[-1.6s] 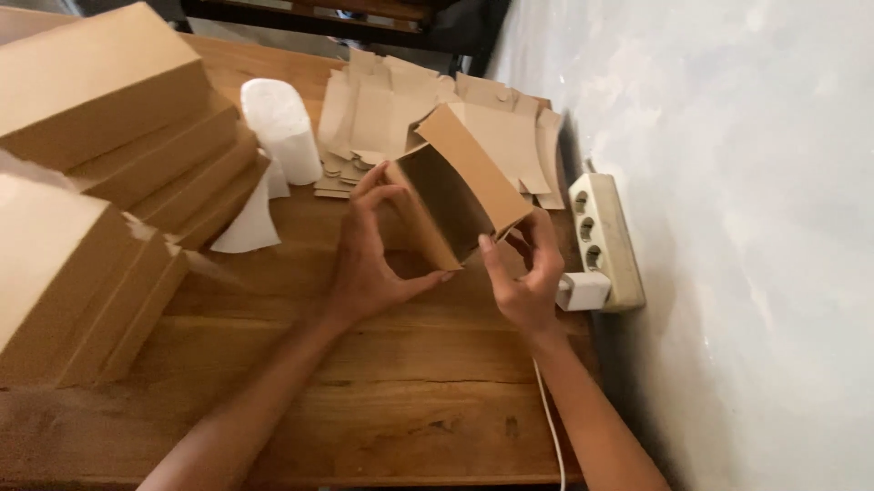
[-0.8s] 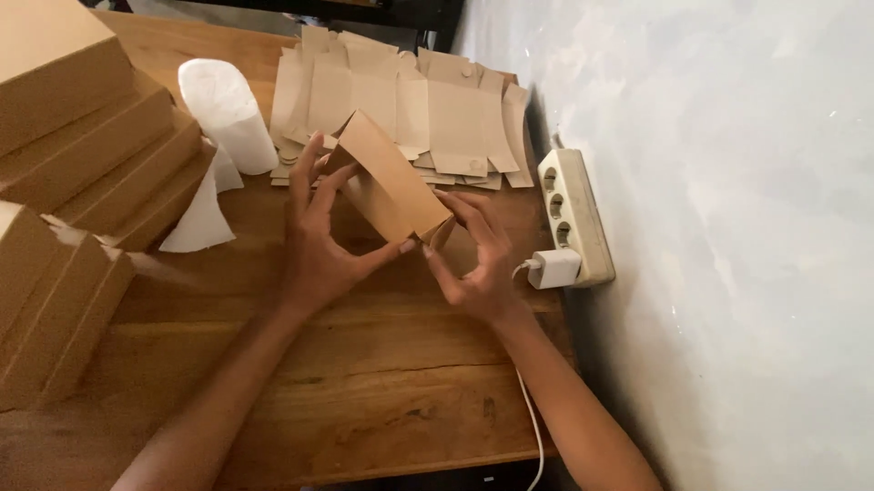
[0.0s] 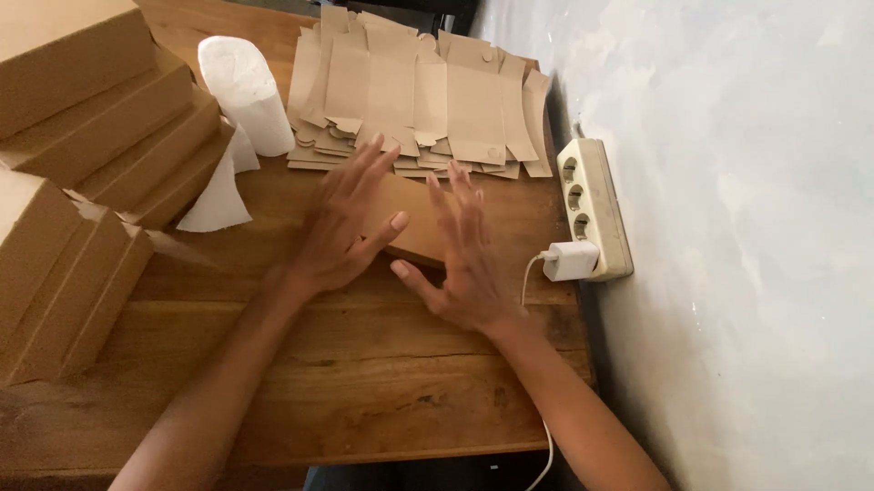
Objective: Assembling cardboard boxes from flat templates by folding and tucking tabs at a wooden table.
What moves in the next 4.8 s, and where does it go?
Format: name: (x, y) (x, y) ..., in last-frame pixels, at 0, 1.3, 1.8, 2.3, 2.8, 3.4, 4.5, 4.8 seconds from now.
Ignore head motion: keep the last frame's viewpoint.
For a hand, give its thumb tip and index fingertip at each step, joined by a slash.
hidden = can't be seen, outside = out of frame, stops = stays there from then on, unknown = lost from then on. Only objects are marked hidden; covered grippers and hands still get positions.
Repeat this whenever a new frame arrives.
folded brown cardboard box: (406, 218) outside outside (3, 238) stops
flat cardboard box template: (426, 95) (426, 95) (426, 95) (426, 95) (426, 95) (430, 90) (383, 316) (400, 362)
left hand: (405, 217)/(399, 152) outside outside (345, 231)/(324, 199) (405, 161)/(401, 149) (404, 148)/(397, 145) (345, 403)/(358, 401) (378, 479)/(362, 430)
right hand: (390, 262)/(428, 174) (391, 272)/(386, 207) (391, 282)/(384, 221) (385, 284)/(380, 233) (397, 268)/(393, 244) (389, 271)/(385, 246) (506, 237)/(462, 237) (501, 349)/(498, 314)

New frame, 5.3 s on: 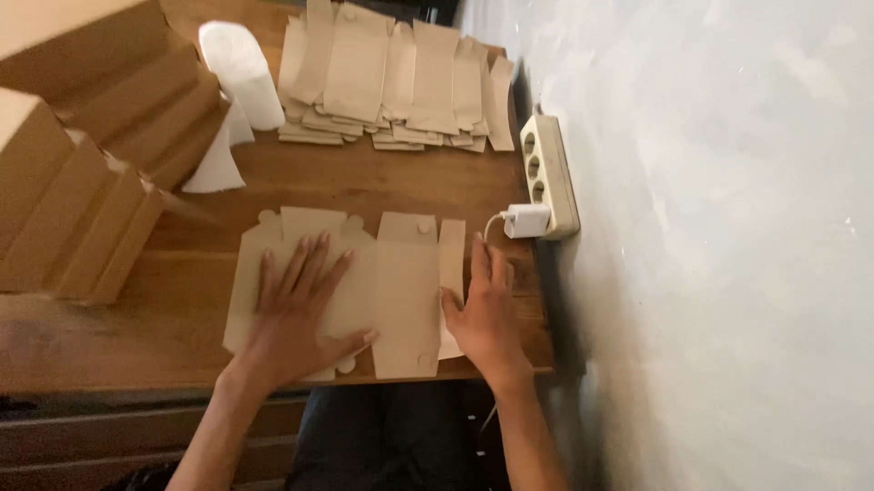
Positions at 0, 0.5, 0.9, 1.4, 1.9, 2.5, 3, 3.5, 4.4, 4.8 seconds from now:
flat cardboard box template: (355, 292) (347, 289) (346, 287) (346, 287) (349, 291) (351, 291) (353, 291) (341, 294) (339, 289) (336, 288)
left hand: (371, 334)/(350, 253) (375, 335)/(358, 242) (380, 340)/(355, 238) (382, 341)/(344, 231) (379, 343)/(341, 233) (374, 330)/(343, 238) (372, 327)/(343, 242) (372, 328)/(342, 238) (414, 324)/(423, 259) (418, 335)/(416, 253)
right hand: (446, 289)/(470, 236) (384, 286)/(423, 236) (377, 279)/(413, 226) (377, 275)/(422, 220) (376, 277)/(416, 227) (401, 287)/(434, 238) (431, 332)/(462, 287) (419, 334)/(443, 278) (419, 329)/(434, 283) (418, 301)/(433, 313)

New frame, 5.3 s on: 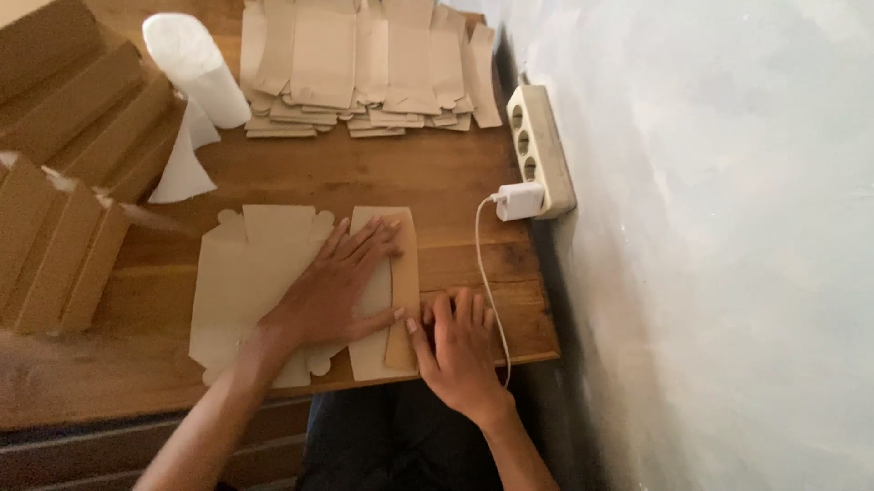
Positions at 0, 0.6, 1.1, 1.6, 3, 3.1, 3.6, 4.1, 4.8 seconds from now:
left hand: (406, 315)/(403, 251) (398, 298)/(395, 237) (390, 282)/(394, 243) (388, 279)/(392, 237) stops
right hand: (412, 319)/(430, 324) (412, 316)/(426, 324) (412, 293)/(426, 304) (409, 224)/(423, 232) (407, 243)/(418, 247) (408, 236)/(419, 240) (410, 292)/(422, 289) (413, 315)/(424, 315) (403, 235)/(418, 237)

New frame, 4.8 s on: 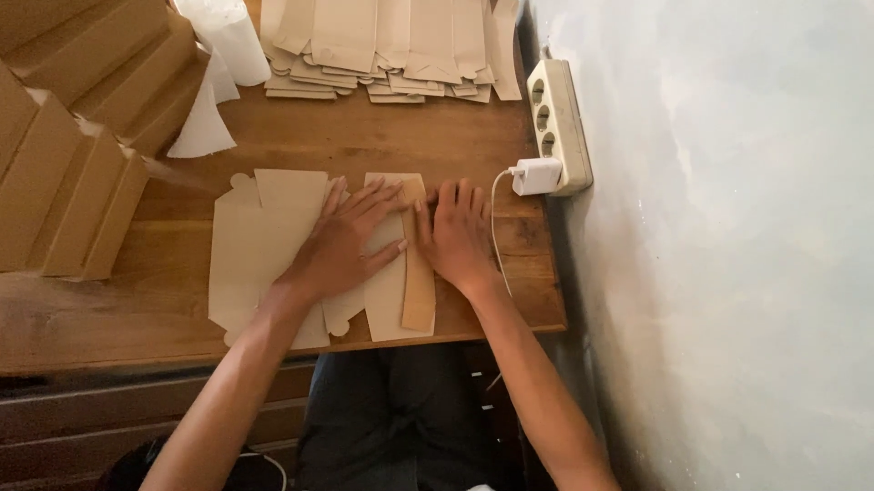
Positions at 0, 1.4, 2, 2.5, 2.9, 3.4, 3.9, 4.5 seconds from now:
flat cardboard box template: (333, 256) (334, 257) (334, 258) (334, 257) (334, 257) (332, 274) (331, 263) (341, 266)
left hand: (404, 243)/(408, 205) (405, 245)/(408, 207) (404, 245)/(406, 209) (405, 244)/(408, 207) (400, 237)/(403, 202) (361, 249)/(367, 223) (422, 324)/(422, 284) (422, 278)/(410, 227)
right hand: (422, 204)/(435, 207) (425, 222)/(435, 221) (430, 255)/(443, 250) (431, 255)/(444, 249) (427, 203)/(436, 192) (443, 278)/(432, 279) (444, 254)/(436, 251) (431, 275)/(422, 267)

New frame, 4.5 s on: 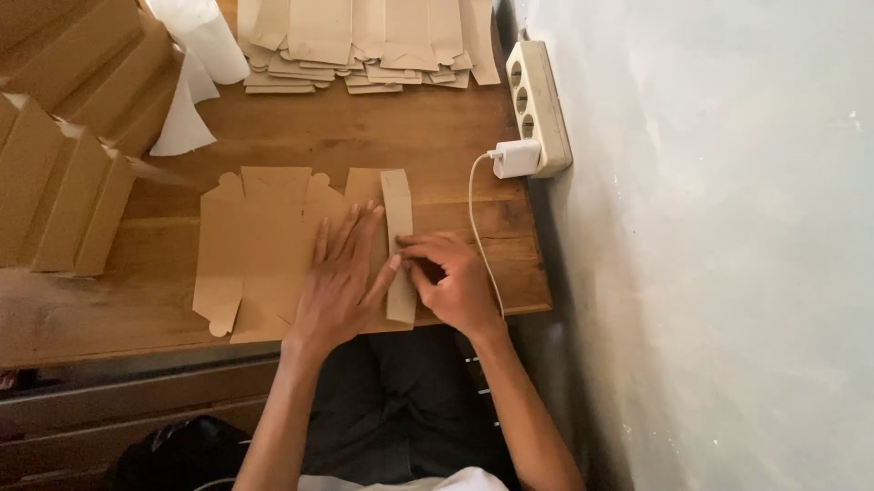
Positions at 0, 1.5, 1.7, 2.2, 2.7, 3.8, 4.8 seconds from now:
left hand: (398, 261)/(384, 212) (396, 267)/(392, 223) (397, 267)/(392, 223) (396, 269)/(390, 230) (398, 268)/(384, 252) stops
right hand: (406, 258)/(397, 250) (406, 244)/(418, 244) (407, 280)/(416, 278) (405, 218)/(415, 216) (409, 234)/(420, 237) (401, 199)/(414, 201) (403, 223)/(415, 220)

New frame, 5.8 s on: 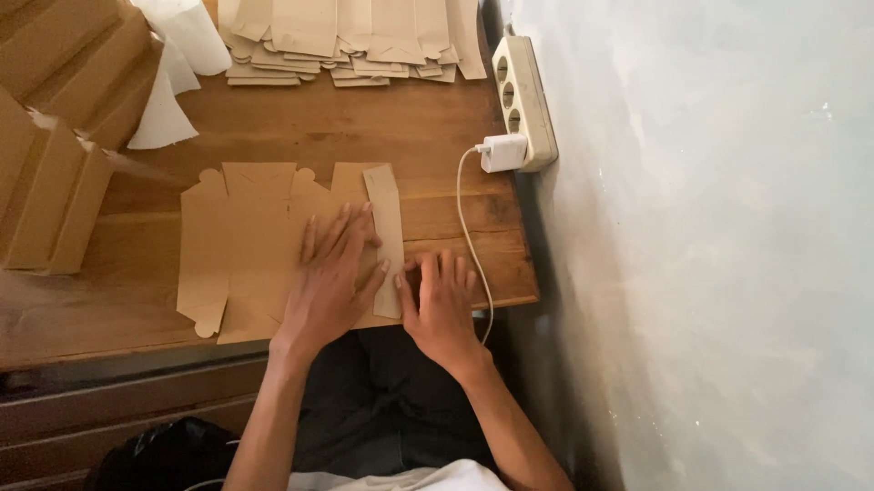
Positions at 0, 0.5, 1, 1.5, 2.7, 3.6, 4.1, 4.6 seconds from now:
flat cardboard box template: (302, 250) (302, 250) (300, 250) (303, 250) (327, 214) (341, 203) stops
right hand: (399, 277)/(411, 276) (396, 200)/(413, 197) (401, 265)/(416, 248) (399, 229)/(408, 214) (380, 289)/(387, 278) (395, 290)/(396, 282) (397, 264)/(407, 239) (404, 279)/(409, 253)

